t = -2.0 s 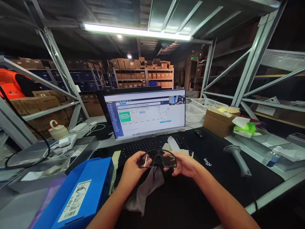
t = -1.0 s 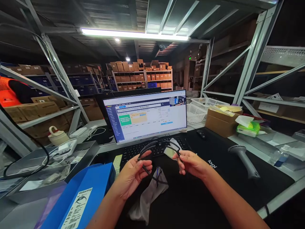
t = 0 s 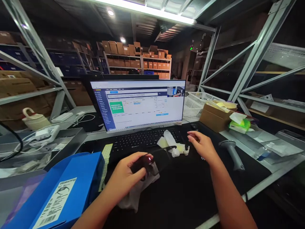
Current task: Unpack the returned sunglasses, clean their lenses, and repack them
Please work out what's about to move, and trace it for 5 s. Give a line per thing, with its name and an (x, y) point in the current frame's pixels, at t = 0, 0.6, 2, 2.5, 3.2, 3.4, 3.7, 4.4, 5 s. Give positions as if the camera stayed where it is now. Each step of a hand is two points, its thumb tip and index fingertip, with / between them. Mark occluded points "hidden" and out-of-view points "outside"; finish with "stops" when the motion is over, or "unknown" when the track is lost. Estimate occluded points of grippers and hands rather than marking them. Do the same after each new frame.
dark sunglasses: (155, 160) (143, 150) (135, 146) (121, 142) (92, 140) (98, 139) (119, 146) (144, 156) (158, 157)
light grey cleaning cloth: (163, 143) (163, 143) (163, 143) (154, 157) (140, 170) (151, 166) (150, 157) (105, 181) (146, 168)
clear plastic sleeve with yellow label: (175, 145) (175, 145) (168, 141) (153, 139) (170, 152) stops
left hand: (144, 168)/(151, 157) (139, 157)/(139, 149) (132, 153)/(132, 146) (117, 148)/(116, 141) (93, 145)/(89, 139) (98, 146)/(96, 140) (115, 150)/(117, 143) (139, 166)/(142, 153) (149, 174)/(155, 157)
right hand: (188, 140)/(186, 137) (184, 145)/(187, 147) (170, 152)/(171, 147) (169, 142)/(164, 140) (148, 154)/(143, 155) (166, 158)/(159, 156) (164, 149)/(166, 152) (153, 169)/(148, 177) (163, 158)/(174, 163)

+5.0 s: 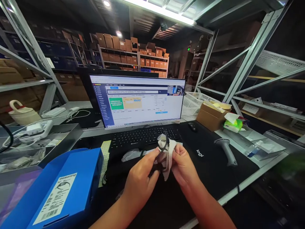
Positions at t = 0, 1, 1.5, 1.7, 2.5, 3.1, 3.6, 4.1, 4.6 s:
dark sunglasses: (162, 151) (161, 154) (162, 155) (156, 154) (161, 158) (148, 162) (146, 161) (144, 159) (142, 157)
light grey cleaning cloth: (167, 155) (167, 153) (167, 154) (160, 158) (167, 153) (182, 140) (142, 168) (145, 170) (150, 157)
left hand: (153, 168)/(159, 151) (151, 168)/(159, 151) (150, 170)/(158, 153) (150, 165)/(153, 152) (148, 169)/(157, 152) (131, 165)/(146, 149) (136, 168)/(142, 168) (142, 167)/(145, 169) (135, 161)/(142, 157)
right hand: (168, 152)/(177, 157) (167, 149)/(170, 152) (168, 151)/(171, 152) (152, 167)/(165, 170) (169, 152)/(170, 149) (181, 149)/(179, 152) (139, 167)/(154, 169) (144, 167)/(161, 162) (150, 164)/(165, 153)

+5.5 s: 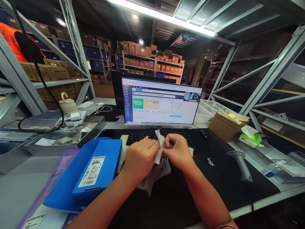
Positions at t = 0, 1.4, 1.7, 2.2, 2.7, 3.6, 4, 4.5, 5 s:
dark sunglasses: hidden (161, 149) (162, 148) (163, 146) (161, 147) (155, 151) (157, 146) (160, 140) (153, 134)
light grey cleaning cloth: (159, 146) (168, 145) (158, 146) (167, 147) (166, 148) (165, 152) (160, 151) (195, 125) (163, 139)
left hand: (158, 149)/(161, 148) (154, 146)/(162, 141) (154, 144)/(161, 142) (155, 148)/(162, 144) (153, 146)/(162, 141) (160, 150)/(163, 148) (158, 148)/(160, 131) (146, 144)/(151, 132) (145, 141)/(147, 129)
right hand: (163, 150)/(171, 148) (171, 149)/(175, 145) (160, 147)/(162, 145) (167, 148)/(172, 146) (167, 153)/(176, 149) (164, 148)/(172, 147) (159, 148)/(169, 149) (202, 117)/(203, 115) (164, 135)/(161, 127)

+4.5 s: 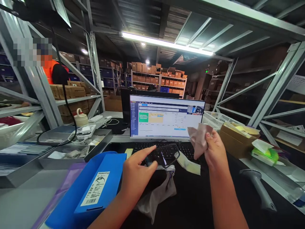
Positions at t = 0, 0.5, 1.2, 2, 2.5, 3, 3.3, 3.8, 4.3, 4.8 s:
dark sunglasses: (164, 156) (157, 149) (158, 148) (152, 160) (163, 160) (161, 162) (160, 163) (162, 163) (163, 162) (164, 162)
light grey cleaning cloth: (199, 139) (167, 154) (181, 152) (158, 148) (170, 165) (160, 177) (170, 172) (163, 169) (166, 172) (173, 165)
left hand: (150, 159)/(156, 147) (150, 156)/(152, 144) (155, 152)/(152, 145) (153, 158)/(157, 150) (154, 161)/(166, 152) (163, 164)/(167, 163) (153, 159)/(160, 154) (161, 161)/(164, 158) (158, 162)/(164, 159) (156, 160)/(163, 155)
right hand: (206, 132)/(207, 129) (168, 150)/(166, 142) (183, 141)/(184, 142) (159, 171)/(149, 156) (170, 162)/(174, 151) (162, 170)/(172, 170) (173, 169)/(182, 163) (162, 167)/(174, 162) (164, 168)/(175, 162) (175, 162)/(184, 155)

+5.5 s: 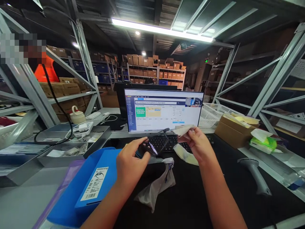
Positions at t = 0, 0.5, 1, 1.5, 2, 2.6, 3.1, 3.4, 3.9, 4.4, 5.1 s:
dark sunglasses: (156, 144) (150, 142) (148, 143) (162, 145) (163, 146) (155, 148) (157, 164) (156, 162) (153, 162) (150, 141) (157, 139)
light grey cleaning cloth: (184, 130) (159, 146) (159, 145) (172, 141) (173, 141) (168, 142) (172, 157) (178, 147) (165, 162) (165, 149) (165, 149)
left hand: (145, 148)/(147, 138) (145, 149)/(146, 138) (144, 146)/(142, 137) (154, 153)/(158, 142) (153, 153)/(158, 141) (145, 151)/(153, 139) (143, 159)/(159, 149) (140, 158)/(158, 147) (139, 158)/(158, 148) (142, 152)/(143, 140) (167, 157)/(167, 159)
right hand: (187, 130)/(188, 128) (161, 146)/(160, 142) (162, 146)/(160, 141) (169, 140)/(170, 138) (170, 141)/(170, 141) (168, 142)/(168, 141) (172, 165)/(174, 159) (176, 149)/(180, 146) (165, 165)/(171, 158) (163, 154)/(177, 152) (165, 152)/(174, 154)

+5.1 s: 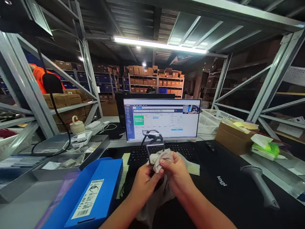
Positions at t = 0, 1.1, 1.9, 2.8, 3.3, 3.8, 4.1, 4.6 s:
dark sunglasses: (153, 148) (160, 150) (160, 154) (159, 146) (163, 153) (165, 157) (160, 147) (160, 153)
light grey cleaning cloth: (161, 159) (164, 163) (172, 157) (160, 161) (174, 156) (177, 158) (160, 163) (171, 154)
left hand: (163, 167)/(164, 169) (159, 169)/(156, 184) (160, 168)/(154, 183) (158, 169)/(156, 181) (160, 169)/(158, 179) (162, 173)/(161, 184) (158, 168)/(156, 180) (158, 168)/(155, 179)
right hand: (161, 162)/(171, 164) (164, 164)/(177, 165) (172, 150)/(172, 151) (163, 160)/(166, 160) (173, 149)/(169, 149) (178, 148)/(181, 152) (159, 164)/(171, 173) (175, 148)/(175, 148)

